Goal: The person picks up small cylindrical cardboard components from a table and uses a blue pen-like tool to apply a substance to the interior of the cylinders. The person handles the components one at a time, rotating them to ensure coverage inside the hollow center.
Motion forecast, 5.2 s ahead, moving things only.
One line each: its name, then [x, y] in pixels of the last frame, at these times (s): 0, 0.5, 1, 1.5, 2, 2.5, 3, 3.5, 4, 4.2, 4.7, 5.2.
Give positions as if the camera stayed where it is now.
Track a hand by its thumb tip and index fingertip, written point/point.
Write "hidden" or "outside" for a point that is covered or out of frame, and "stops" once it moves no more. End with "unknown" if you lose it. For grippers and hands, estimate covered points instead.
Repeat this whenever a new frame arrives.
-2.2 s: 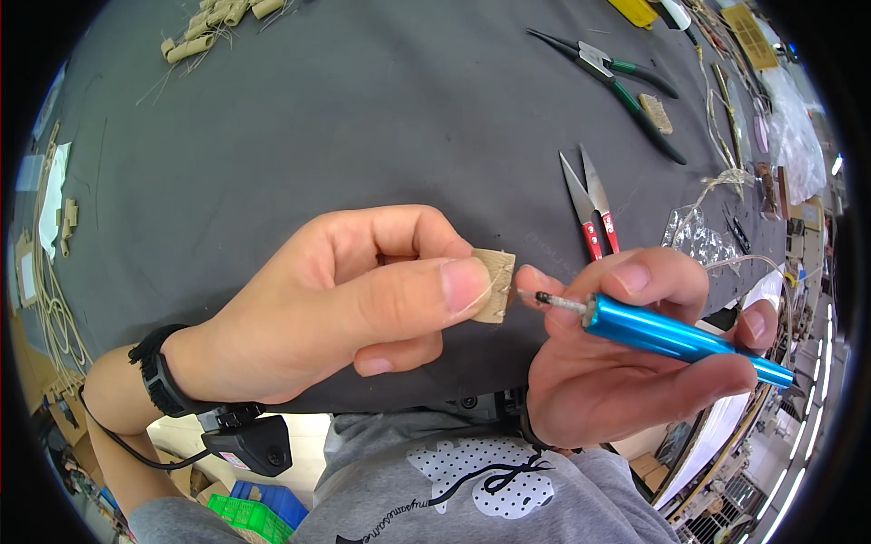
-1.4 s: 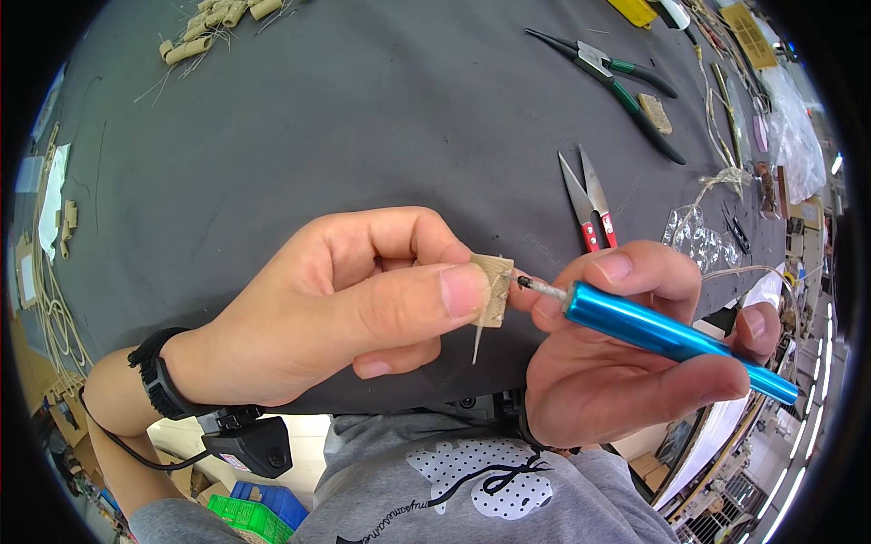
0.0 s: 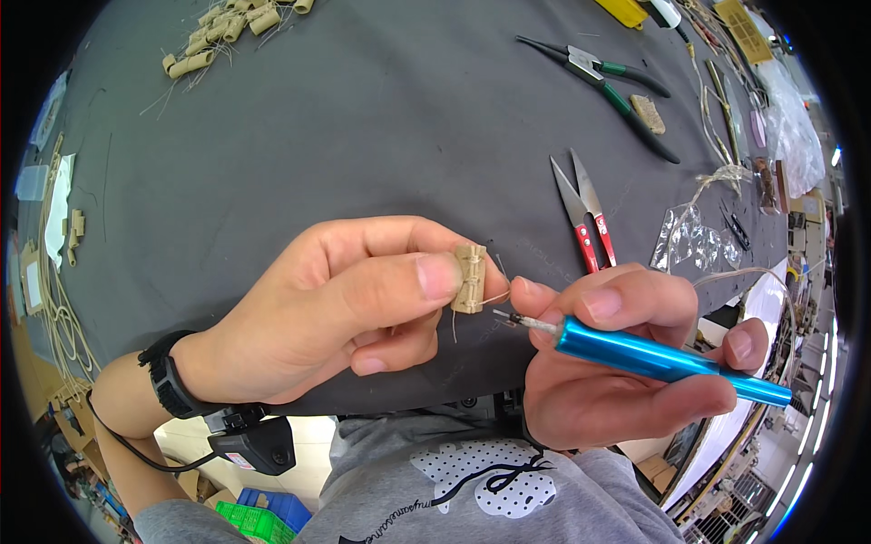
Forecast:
stitched beige cylindrical sleeve: [468, 279] [470, 277] [471, 276] [472, 275] [471, 276] [464, 271] [459, 306] [407, 304] [425, 283] [431, 275] [499, 261] [493, 307]
blue pen-like heating tool: [651, 359] [642, 362] [642, 362] [643, 361] [641, 360] [596, 301] [560, 277] [525, 276] [533, 263] [620, 342] [628, 313] [657, 331]
left hand: [467, 233]/[467, 294] [466, 230]/[466, 293] [471, 237]/[468, 292] [469, 229]/[469, 292] [471, 235]/[469, 292] [454, 259]/[458, 276] [446, 327]/[478, 295] [394, 305]/[428, 299] [409, 270]/[430, 286] [425, 261]/[440, 290] [469, 282]/[502, 299] [459, 315]/[485, 313]
right hand: [719, 418]/[751, 323] [711, 437]/[756, 334] [713, 424]/[743, 327] [715, 413]/[736, 320] [720, 404]/[733, 317] [511, 340]/[538, 226] [439, 342]/[481, 245] [405, 340]/[437, 265] [431, 329]/[464, 242] [636, 304]/[643, 212] [636, 300]/[615, 226] [712, 342]/[705, 287]

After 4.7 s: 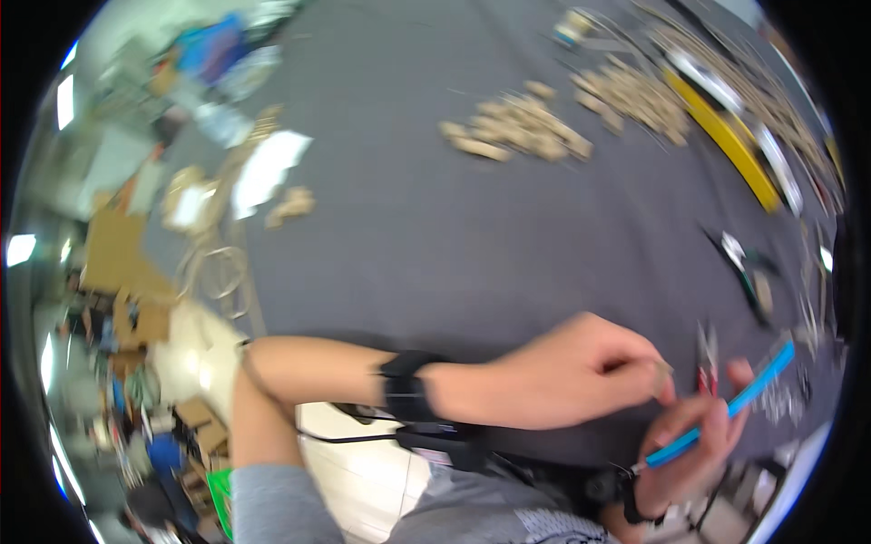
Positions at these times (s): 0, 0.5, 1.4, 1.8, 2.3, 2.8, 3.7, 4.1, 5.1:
stitched beige cylindrical sleeve: [663, 371] [645, 401] [632, 395] [632, 395] [632, 395] [632, 395] stops
blue pen-like heating tool: [717, 419] [731, 431] [700, 450] [697, 451] [694, 455] [697, 450] [671, 388] stops
left hand: [647, 380]/[654, 396] [627, 401]/[636, 406] [623, 396]/[625, 399] [618, 396]/[624, 397] [615, 398]/[625, 397] [616, 396]/[627, 398] [635, 377]/[620, 397] [640, 377]/[624, 389] [637, 372]/[625, 386]
right hand: [725, 408]/[723, 363] [761, 439]/[764, 404] [728, 493]/[753, 426] [719, 499]/[760, 438] [730, 477]/[751, 439] [726, 492]/[754, 435] [615, 421]/[643, 370] [610, 414]/[642, 368] [619, 409]/[642, 367]

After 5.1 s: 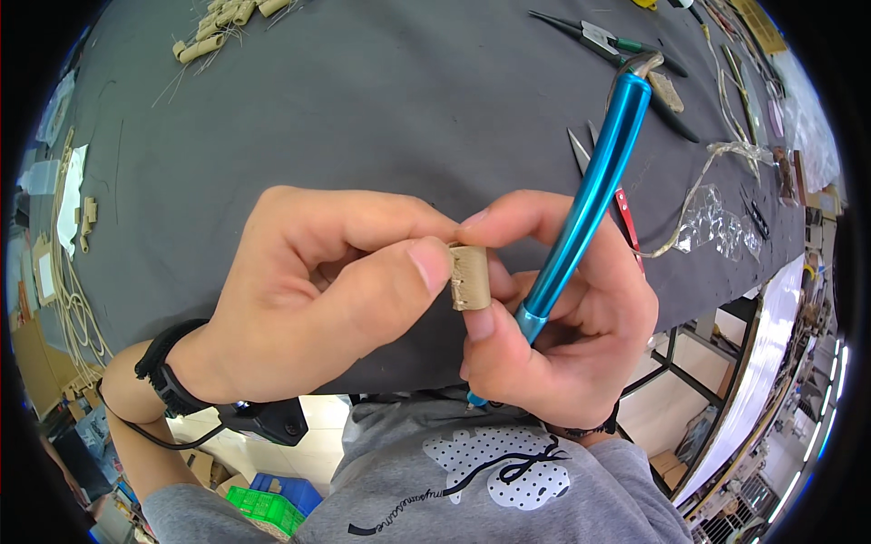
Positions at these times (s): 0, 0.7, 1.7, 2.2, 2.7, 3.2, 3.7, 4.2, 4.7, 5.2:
stitched beige cylindrical sleeve: [468, 277] [467, 267] [483, 275] [484, 276] [483, 274] [481, 276] [467, 279] [465, 286] [495, 287] [502, 277]
blue pen-like heating tool: [569, 252] [674, 311] [648, 358] [646, 360] [644, 360] [643, 361] [652, 308] [571, 262] [599, 267] [599, 261]
left hand: [448, 247]/[470, 268] [449, 235]/[470, 278] [459, 260]/[477, 283] [459, 260]/[476, 278] [460, 261]/[476, 278] [460, 258]/[476, 276] [458, 250]/[472, 292] [448, 239]/[461, 294] [459, 244]/[510, 283] [466, 268]/[512, 276]
right hand: [470, 312]/[492, 228] [704, 301]/[685, 177] [715, 417]/[780, 302] [708, 443]/[780, 354] [718, 430]/[777, 331] [726, 412]/[764, 307] [680, 298]/[637, 203] [443, 330]/[488, 230] [474, 342]/[515, 219] [478, 333]/[511, 212]

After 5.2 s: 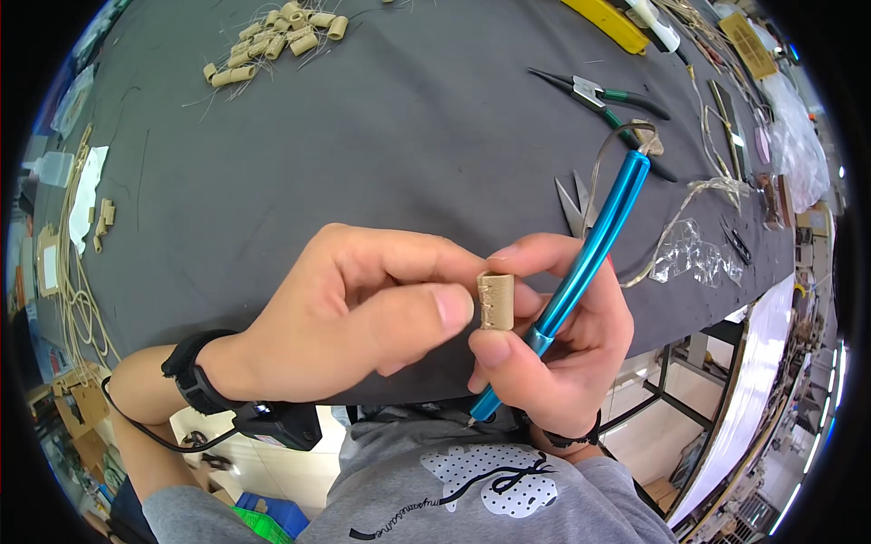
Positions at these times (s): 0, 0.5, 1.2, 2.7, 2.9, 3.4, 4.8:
stitched beige cylindrical sleeve: [495, 301] [507, 313] [488, 345] [469, 412] [460, 411] [457, 411] [461, 366]
blue pen-like heating tool: [572, 288] [585, 301] [665, 344] [683, 481] [688, 488] [723, 496] [752, 435]
left hand: [469, 292]/[503, 301] [494, 328]/[524, 301] [437, 362]/[484, 314] [430, 361]/[450, 353] [416, 351]/[445, 353] [416, 352]/[445, 357] [401, 335]/[493, 311]
right hand: [475, 345]/[504, 251] [486, 364]/[509, 257] [654, 366]/[652, 286] [626, 397]/[626, 519] [663, 403]/[584, 523] [739, 482]/[617, 431] [807, 401]/[768, 337]

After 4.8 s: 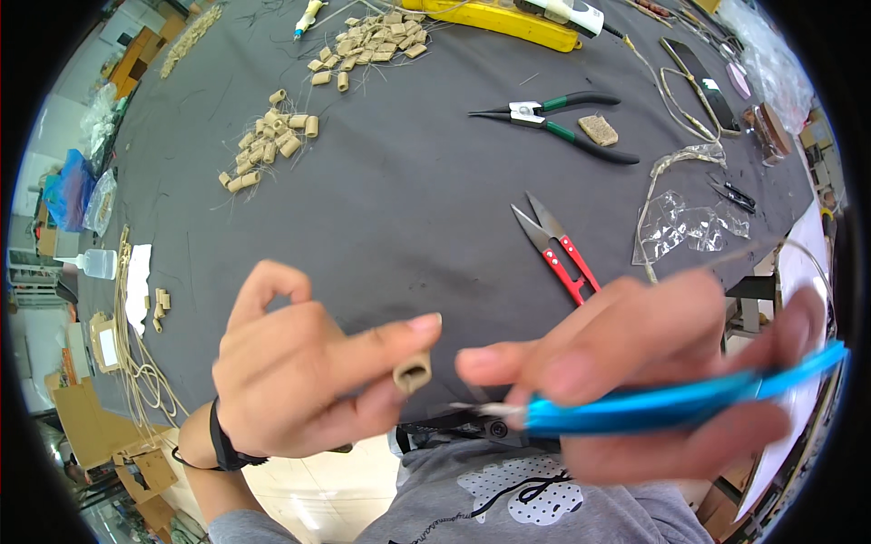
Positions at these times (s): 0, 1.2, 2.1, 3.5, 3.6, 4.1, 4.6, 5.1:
stitched beige cylindrical sleeve: [412, 373] [417, 309] [400, 352] [366, 327] [361, 332] [362, 350] stops
blue pen-like heating tool: [667, 407] [495, 283] [458, 295] [517, 293] [622, 327] [578, 416] [549, 435] [537, 440]
left hand: [375, 357]/[416, 330] [387, 351]/[363, 265] [396, 370]/[360, 315] [379, 350]/[339, 313] [382, 355]/[336, 316] [376, 359]/[326, 337] [368, 347]/[320, 343] [368, 354]/[318, 343]
right hand: [773, 352]/[644, 299] [428, 350]/[426, 270] [412, 374]/[407, 307] [526, 280]/[460, 244] [684, 243]/[579, 187] [527, 284]/[456, 369] [480, 350]/[531, 504] [458, 389]/[565, 517]

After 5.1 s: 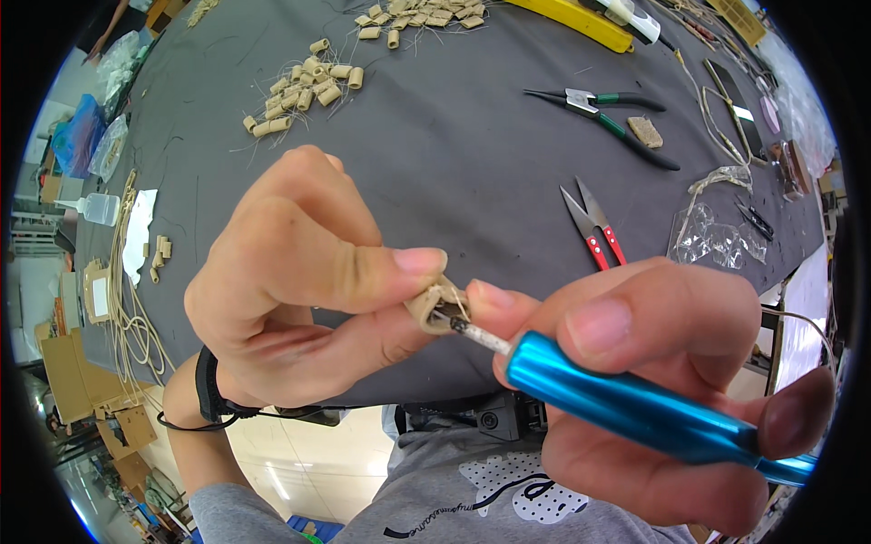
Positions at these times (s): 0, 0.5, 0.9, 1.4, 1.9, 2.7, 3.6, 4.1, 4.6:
stitched beige cylindrical sleeve: [437, 306] [435, 305] [436, 304] [440, 299] [465, 324] [459, 291] [455, 276] [462, 276] [468, 266]
blue pen-like heating tool: [645, 412] [639, 412] [644, 413] [765, 313] [528, 272] [574, 239] [582, 234] [584, 233] [690, 281]
left hand: [437, 314]/[392, 292] [446, 330]/[393, 288] [448, 336]/[393, 288] [443, 322]/[406, 275] [423, 297]/[428, 272] [435, 277]/[426, 255] [473, 302]/[466, 273] [468, 293]/[476, 255] [475, 288]/[481, 268]
right hand: [582, 353]/[645, 498] [642, 373]/[600, 475] [679, 413]/[562, 456] [567, 332]/[523, 237] [468, 369]/[455, 262] [465, 362]/[484, 241] [467, 320]/[492, 231] [473, 331]/[494, 239] [722, 278]/[658, 145]

